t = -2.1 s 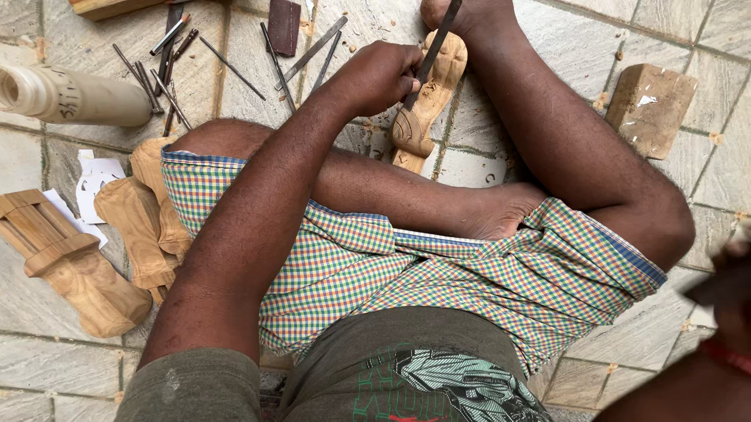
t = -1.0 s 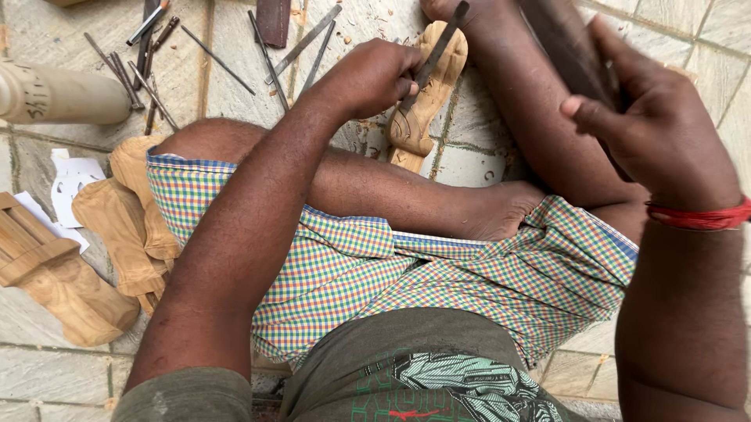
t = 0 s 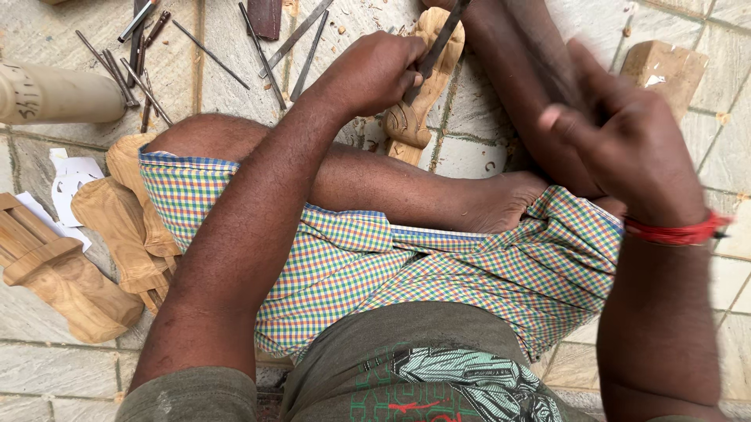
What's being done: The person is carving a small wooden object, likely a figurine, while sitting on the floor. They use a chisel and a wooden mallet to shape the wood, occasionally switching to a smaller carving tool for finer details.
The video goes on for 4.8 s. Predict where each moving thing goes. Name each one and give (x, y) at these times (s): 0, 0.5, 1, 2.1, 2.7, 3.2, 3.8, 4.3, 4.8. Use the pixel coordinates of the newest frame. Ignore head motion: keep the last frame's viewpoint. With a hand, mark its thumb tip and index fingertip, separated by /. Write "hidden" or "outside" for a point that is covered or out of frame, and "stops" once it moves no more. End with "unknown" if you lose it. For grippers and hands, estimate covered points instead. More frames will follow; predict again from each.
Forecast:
dark wooden mallet: (549, 64) (585, 68) (541, 84) (571, 89) (540, 91) (568, 92) (561, 99) (602, 96) (588, 89)
wide flat metal chisel: (435, 50) (439, 53) (430, 69) (445, 63) (446, 72) (449, 73) (440, 61) (446, 65) (450, 71)
left hand: (422, 76)/(414, 74) (417, 78)/(415, 74) (414, 90)/(411, 83) (424, 88)/(424, 80) (425, 93)/(427, 81) (427, 96)/(426, 83) (423, 92)/(422, 87) (427, 93)/(420, 81) (429, 97)/(424, 90)
right hand: (557, 107)/(593, 22) (569, 113)/(602, 35) (548, 161)/(588, 75) (555, 148)/(603, 67) (541, 163)/(587, 76) (544, 171)/(597, 94) (545, 186)/(594, 125) (571, 163)/(631, 98) (551, 153)/(602, 86)

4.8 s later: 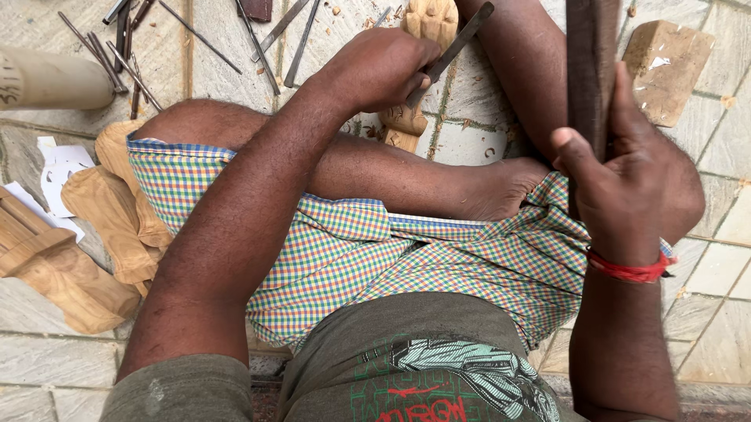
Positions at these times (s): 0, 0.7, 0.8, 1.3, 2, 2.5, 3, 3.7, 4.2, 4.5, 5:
dark wooden mallet: (590, 76) (535, 71) (535, 73) (604, 66) (539, 86) (541, 99) (595, 94) (540, 95) (582, 92) (581, 91) (558, 99)
wide flat metal chisel: (448, 56) (448, 56) (453, 39) (449, 66) (455, 70) (457, 81) (462, 80) (460, 86) stops
left hand: (426, 83)/(421, 75) (432, 76)/(431, 62) (457, 51)/(454, 40) (463, 37)/(461, 41) (470, 51)/(467, 53) (473, 56)/(469, 69) (486, 54)/(482, 67) (486, 62)/(481, 74) (489, 64)/(480, 80) stops
right hand: (551, 143)/(604, 74) (540, 170)/(585, 110) (536, 175)/(581, 111) (554, 151)/(593, 109) (528, 176)/(572, 120) (519, 188)/(562, 133) (547, 182)/(590, 135) (529, 185)/(579, 137) (525, 179)/(575, 133) (520, 182)/(569, 137) (512, 189)/(561, 142)

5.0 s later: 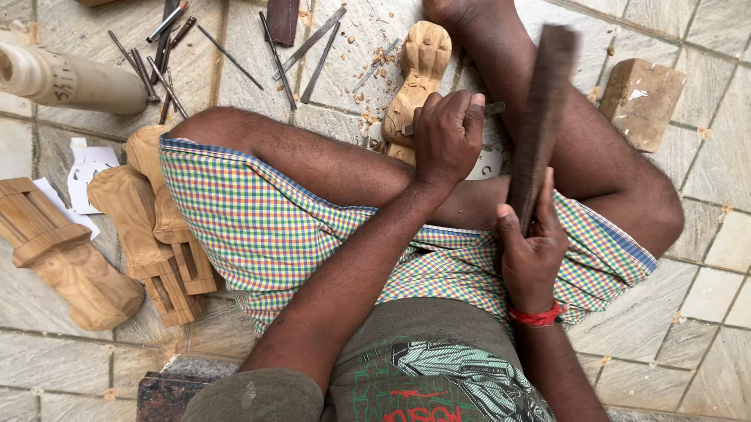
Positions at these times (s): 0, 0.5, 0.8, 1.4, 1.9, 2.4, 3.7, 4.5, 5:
dark wooden mallet: (540, 129) (569, 126) (555, 111) (561, 93) (553, 96) (562, 92) (549, 83) (545, 77) (544, 77)
wide flat metal chisel: (455, 118) (457, 108) (453, 98) (453, 93) (452, 91) (467, 95) (446, 87) (439, 61) (427, 80)
left hand: (478, 96)/(471, 112) (485, 85)/(474, 105) (477, 72)/(470, 94) (473, 70)/(468, 84) (469, 69)/(464, 82) (496, 80)/(486, 88) (476, 63)/(467, 68) (446, 42)/(443, 53) (460, 51)/(454, 58)
right hand: (500, 207)/(543, 166) (525, 202)/(569, 166) (515, 196)/(564, 149) (525, 184)/(573, 117) (521, 186)/(569, 122) (528, 189)/(580, 128) (528, 174)/(578, 102) (520, 159)/(565, 84) (533, 166)/(581, 90)

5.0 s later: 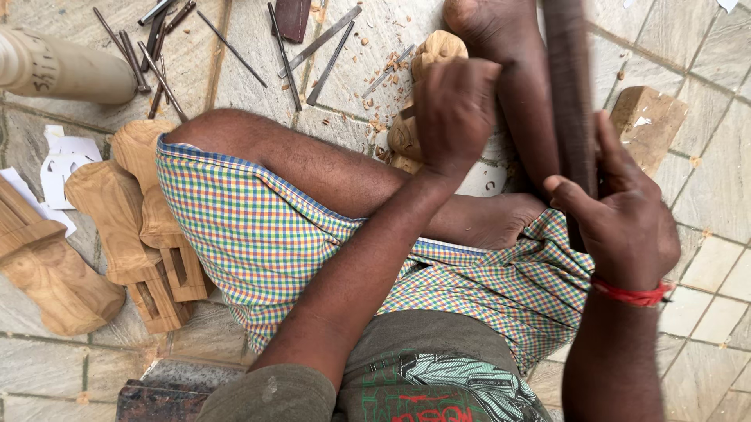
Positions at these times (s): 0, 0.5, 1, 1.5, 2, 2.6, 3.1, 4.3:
dark wooden mallet: (571, 100) (590, 107) (543, 105) (685, 128) (691, 161) (685, 160) (663, 144) (619, 124)
wide flat metal chisel: (452, 91) (461, 65) (457, 74) (397, 74) (351, 75) (384, 72) stops
thin dark carving chisel: (284, 56) (284, 56) (284, 56) (284, 56) (284, 56) (284, 56) (295, 63) (398, 76)
paw-shaped wooden carving: (417, 97) (417, 97) (417, 97) (417, 97) (417, 97) (459, 122) (449, 120) (449, 120)
left hand: (491, 66)/(482, 73) (477, 48)/(471, 58) (470, 51)/(463, 63) (423, 30)/(418, 35) (411, 72)/(385, 60) (435, 148)/(431, 99) (307, 74)/(286, 67) (420, 88)/(411, 73)
right hand: (553, 186)/(606, 116) (555, 183)/(615, 117) (543, 187)/(586, 115) (630, 202)/(687, 159) (638, 219)/(680, 183) (631, 212)/(676, 176) (611, 205)/(652, 171) (576, 194)/(621, 155)

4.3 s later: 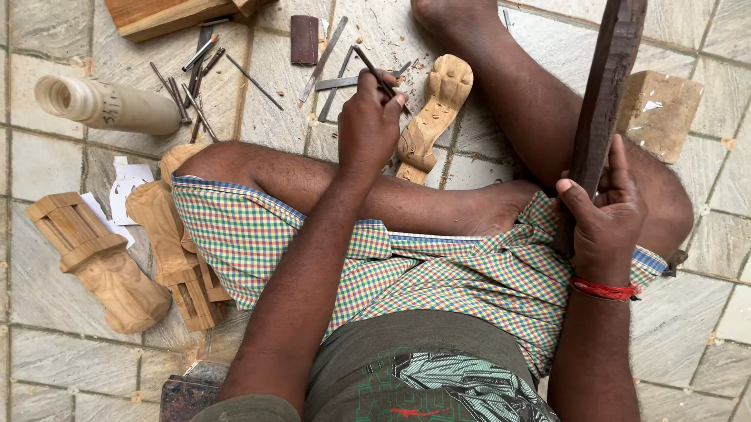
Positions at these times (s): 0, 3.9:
dark wooden mallet: (604, 105) (442, 22)
left hand: (399, 96)/(390, 83) (410, 109)/(404, 94)
right hand: (565, 183)/(616, 138) (484, 69)/(491, 23)

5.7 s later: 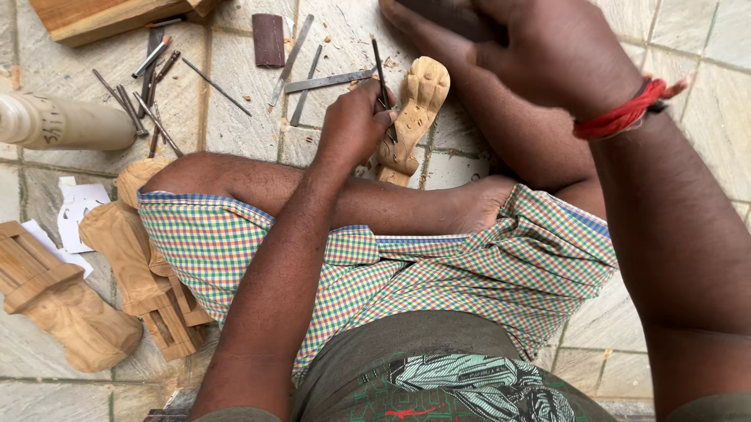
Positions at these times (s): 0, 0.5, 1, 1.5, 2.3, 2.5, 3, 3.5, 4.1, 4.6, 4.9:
dark wooden mallet: hidden (429, 28) (416, 33) (441, 24) (452, 23) (404, 37) (413, 33) (419, 38) (425, 41) (471, 35) (461, 41)
thin dark carving chisel: (384, 86) (376, 90) (381, 92) (382, 92) (385, 91) (383, 92) (384, 91) (388, 96) (394, 99) (395, 90) (397, 92)

